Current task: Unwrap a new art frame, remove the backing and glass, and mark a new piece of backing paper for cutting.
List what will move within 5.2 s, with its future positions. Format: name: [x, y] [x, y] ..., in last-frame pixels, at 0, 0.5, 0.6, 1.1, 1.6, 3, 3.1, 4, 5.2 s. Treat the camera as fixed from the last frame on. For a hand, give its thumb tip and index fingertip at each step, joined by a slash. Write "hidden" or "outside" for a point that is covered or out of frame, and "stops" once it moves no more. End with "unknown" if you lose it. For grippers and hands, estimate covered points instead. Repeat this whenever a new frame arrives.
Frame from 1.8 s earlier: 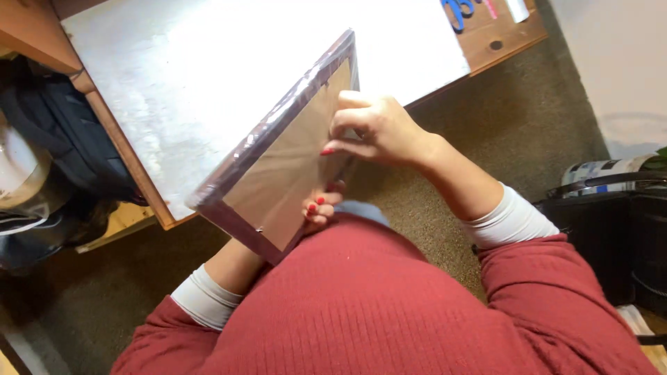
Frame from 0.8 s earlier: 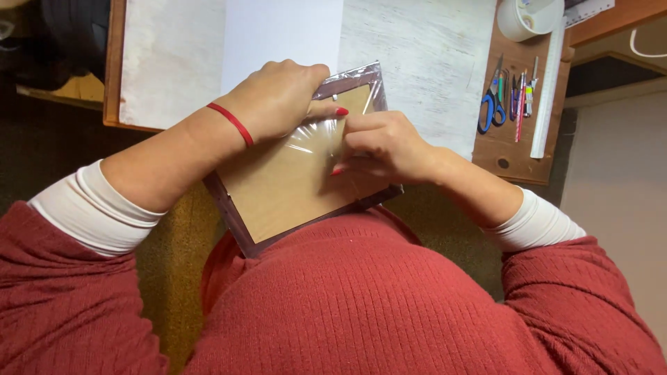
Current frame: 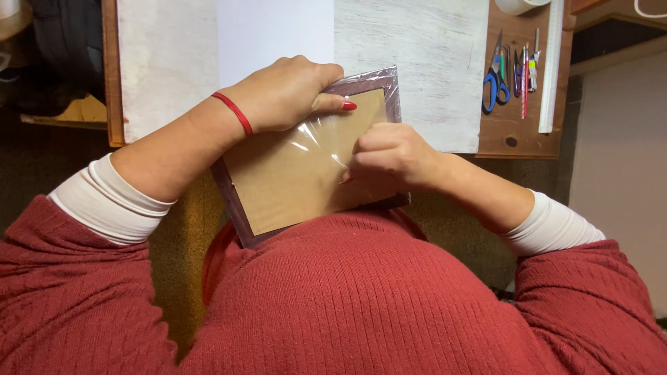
brown wooden picture frame: [304, 159] [310, 157] [312, 158] [313, 142] [309, 143] [306, 151] [307, 152] [323, 143] [313, 128]
clear plastic wrap: [311, 154] [317, 152] [319, 153] [350, 140] [347, 138] [333, 148] [332, 149] [350, 145] [340, 127]
left hand: [348, 105]/[325, 96] [365, 101]/[337, 91] [365, 105]/[341, 91] [345, 88]/[339, 79] [340, 78]/[315, 75] [357, 92]/[323, 87] [358, 96]/[325, 88] [367, 90]/[333, 85] [358, 73]/[335, 69]
right hand: [356, 179]/[362, 166] [357, 171]/[364, 161] [360, 177]/[369, 167] [454, 129]/[477, 136] [491, 83]/[542, 46] [395, 85]/[393, 62] [394, 80]/[387, 63] [431, 73]/[424, 76] [511, 82]/[523, 73]

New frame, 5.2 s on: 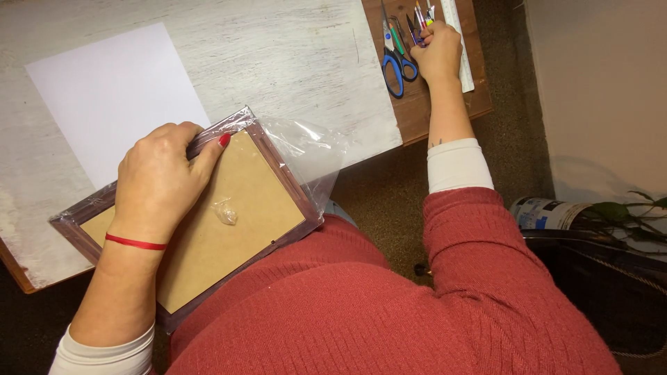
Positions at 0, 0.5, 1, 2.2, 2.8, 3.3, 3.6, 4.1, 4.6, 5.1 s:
brown wooden picture frame: [198, 217] [187, 228] [190, 228] [202, 238] [203, 229] [196, 232] [181, 222] [166, 197] [173, 176] [195, 186]
clear plastic wrap: [229, 200] [219, 212] [215, 219] [229, 222] [229, 220] [228, 213] [201, 202] [189, 163] [182, 137] [192, 116]
purple thread snips: [415, 33] [394, 82] [279, 149] hidden [350, 78] stops
left hand: [219, 142]/[198, 145] [214, 149]/[189, 158] [219, 145]/[193, 159] [224, 159]/[205, 169] [224, 153]/[203, 162] [188, 151]/[179, 164] [156, 140]/[156, 151] [98, 128]/[107, 143] [66, 115]/[88, 140] [94, 137]/[102, 124]
right hand: [416, 47]/[424, 34] [392, 58]/[388, 69] [282, 136]/[280, 152] [373, 17]/[374, 11] [266, 164]/[257, 116] [254, 91]/[255, 105] [262, 107]/[271, 81] [281, 92]/[279, 89] [260, 93]/[250, 92] [265, 13]/[253, 11]

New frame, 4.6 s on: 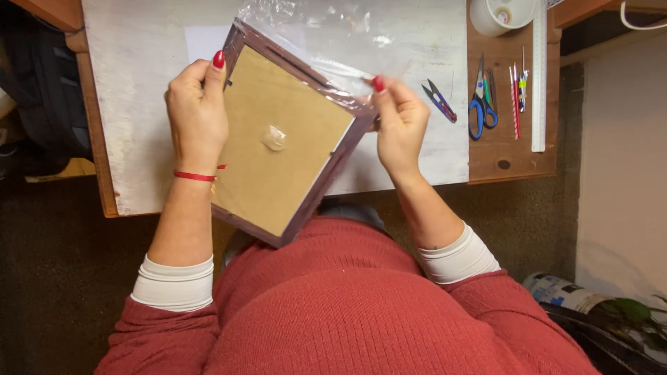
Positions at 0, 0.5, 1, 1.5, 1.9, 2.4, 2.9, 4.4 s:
brown wooden picture frame: [273, 135] [319, 143] [317, 155] [308, 165] [294, 168] [304, 146] [282, 157] [228, 135]
clear plastic wrap: [297, 104] [336, 85] [345, 96] [356, 126] [339, 145] [324, 140] [305, 154] [254, 146]
left hand: [220, 57]/[219, 83] [267, 76]/[269, 69] [288, 88]/[285, 71] [318, 84]/[315, 54] [316, 104]/[326, 77] [205, 133]/[210, 118] [194, 117]/[188, 101] [166, 26]/[165, 22]
right hand: [377, 86]/[365, 84] [431, 19]/[414, 16] [422, 22]/outside [422, 115]/[407, 92] [364, 144]/[376, 118] [392, 118]/[386, 112] [359, 142]/[357, 142] [339, 158]/[337, 163]

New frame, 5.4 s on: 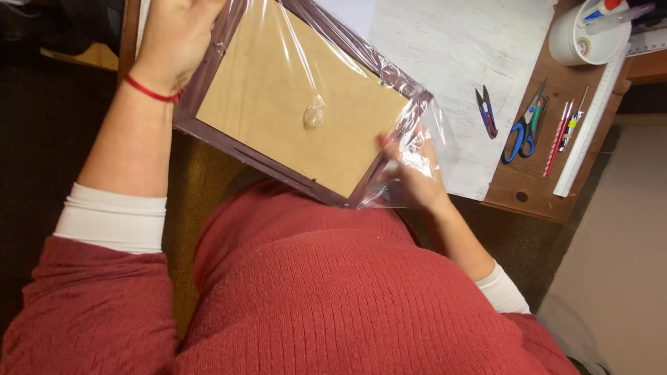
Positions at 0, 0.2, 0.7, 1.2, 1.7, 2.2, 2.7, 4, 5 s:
brown wooden picture frame: [300, 102] [301, 110] [293, 95] [302, 76] [325, 105] [315, 113] [312, 119] [430, 138] [401, 84]
clear plastic wrap: [318, 107] [313, 114] [303, 101] [307, 81] [331, 107] [322, 114] [307, 119] [253, 73] [291, 136]
left hand: outside [190, 74]/[210, 65] [196, 59]/[199, 52] outside/[184, 4] outside [268, 4]/[260, 6] outside/[206, 18] outside [337, 68]/[344, 91]
right hand: [390, 144]/[393, 125] [376, 171]/[376, 165] [352, 155]/[356, 147] [348, 157]/[356, 131] [364, 162]/[369, 130] [366, 163]/[366, 140] [376, 166]/[375, 136] [479, 196]/[485, 182] [517, 99]/[484, 78]

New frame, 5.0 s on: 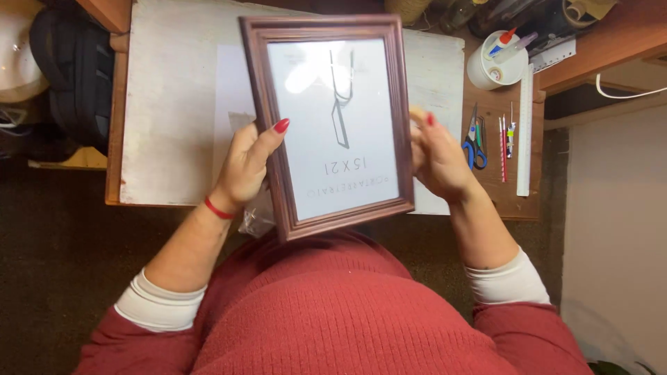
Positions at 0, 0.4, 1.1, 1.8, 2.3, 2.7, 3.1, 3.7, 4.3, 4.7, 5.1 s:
brown wooden picture frame: [331, 125] [368, 103] [358, 147] [339, 158] [386, 170] [386, 170] [386, 170] [386, 170] [386, 170] [388, 144] [393, 134]
clear plastic wrap: [248, 182] [157, 198] [64, 245] [148, 224] [235, 146] [273, 168] [235, 183] hidden hidden hidden hidden
purple thread snips: [433, 153] [433, 153] [433, 153] [433, 153] [433, 153] [433, 153] [433, 153] [433, 153] [433, 153] [442, 154] [473, 146]
left hand: [276, 122]/[287, 139] [130, 157]/[125, 118] outside [99, 221]/[70, 205] [203, 168]/[200, 156] [270, 138]/[260, 142] [218, 145]/[226, 104] [31, 11]/[36, 28] [178, 105]/[185, 103] [351, 139]/[347, 116] [364, 116]/[355, 93]
right hand: [426, 119]/[399, 109] [442, 136]/[443, 119] [397, 170]/[381, 166] [366, 197]/[334, 173] [257, 175]/[261, 169] [257, 208]/[268, 144] [204, 209]/[199, 126] [308, 192]/[305, 175] [409, 212]/[422, 204] [440, 160]/[451, 151] [467, 160]/[477, 155]

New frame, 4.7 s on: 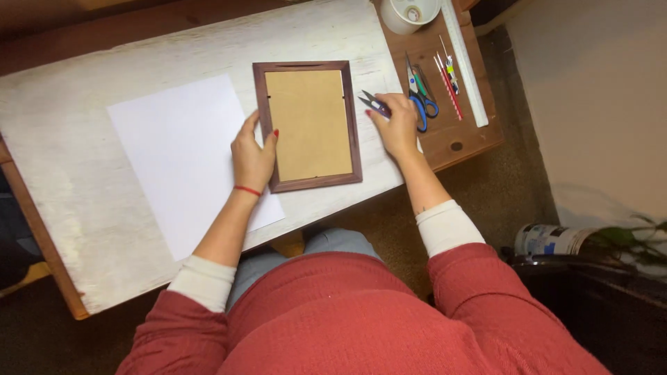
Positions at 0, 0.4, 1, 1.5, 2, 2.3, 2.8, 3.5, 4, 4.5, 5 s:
brown wooden picture frame: [307, 125] [309, 112] [316, 105] [327, 104] [322, 108] [327, 108] [325, 104] [324, 105] [319, 110] [316, 102] [308, 100]
purple thread snips: [376, 104] [386, 94] stops
left hand: [276, 134]/[260, 113] [279, 105]/[258, 85] [275, 93]/[262, 79] [290, 83]/[276, 73] [283, 82]/[280, 75] [289, 81]/[284, 78] [282, 79]/[281, 74] [314, 146]/[299, 109] [322, 190]/[305, 149] [327, 180]/[295, 142] [327, 180]/[300, 145]
right hand: [375, 112]/[381, 98] [404, 97]/[411, 88] [415, 90]/[426, 84] [433, 89]/[439, 81] [365, 109]/[388, 85] [357, 110]/[378, 86] [360, 94]/[359, 70] [329, 171]/[333, 146] [326, 183]/[327, 174] [331, 89]/[326, 82] [296, 54]/[294, 52]

